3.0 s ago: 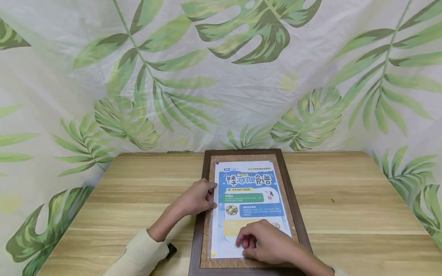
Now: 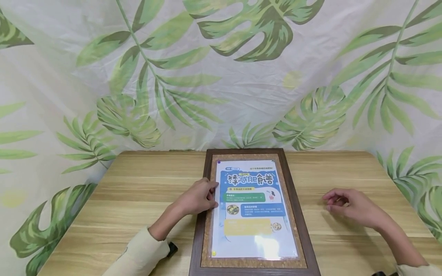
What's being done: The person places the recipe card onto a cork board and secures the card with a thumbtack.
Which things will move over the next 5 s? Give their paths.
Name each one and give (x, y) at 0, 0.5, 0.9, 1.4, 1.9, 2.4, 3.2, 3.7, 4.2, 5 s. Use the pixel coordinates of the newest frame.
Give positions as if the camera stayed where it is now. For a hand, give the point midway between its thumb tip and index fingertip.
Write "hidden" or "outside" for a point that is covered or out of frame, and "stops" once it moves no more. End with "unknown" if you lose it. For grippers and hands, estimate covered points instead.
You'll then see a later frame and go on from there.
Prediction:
small brass-colored thumbtack: (335, 201) (335, 201) (335, 201) (334, 201) (331, 200) (328, 200) (323, 202) (317, 205) (306, 214) (302, 233)
right hand: (314, 204) (325, 193) (322, 195) (322, 198) (319, 200) (316, 202) (312, 202) (306, 205) (294, 214) (289, 231)

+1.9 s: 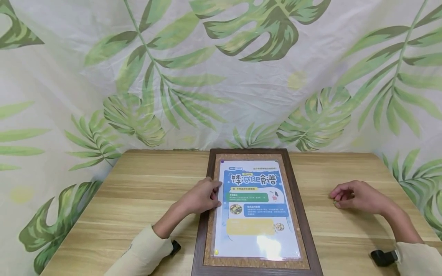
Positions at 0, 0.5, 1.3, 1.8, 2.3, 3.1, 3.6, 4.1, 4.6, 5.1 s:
small brass-colored thumbtack: (335, 202) (332, 202) (327, 203) (321, 206) (310, 215) (306, 234) (307, 246) (305, 255) (300, 255) (296, 253)
right hand: (323, 201) (320, 203) (315, 203) (309, 206) (297, 215) (292, 232) (293, 244) (293, 253) (287, 252) (282, 251)

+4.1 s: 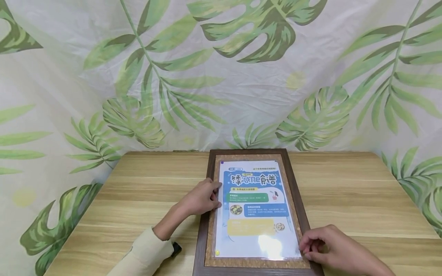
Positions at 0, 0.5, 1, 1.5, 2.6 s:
small brass-colored thumbtack: (305, 255) (300, 254) (296, 252) (295, 251) hidden
right hand: (294, 253) (287, 252) (283, 250) (281, 248) unknown

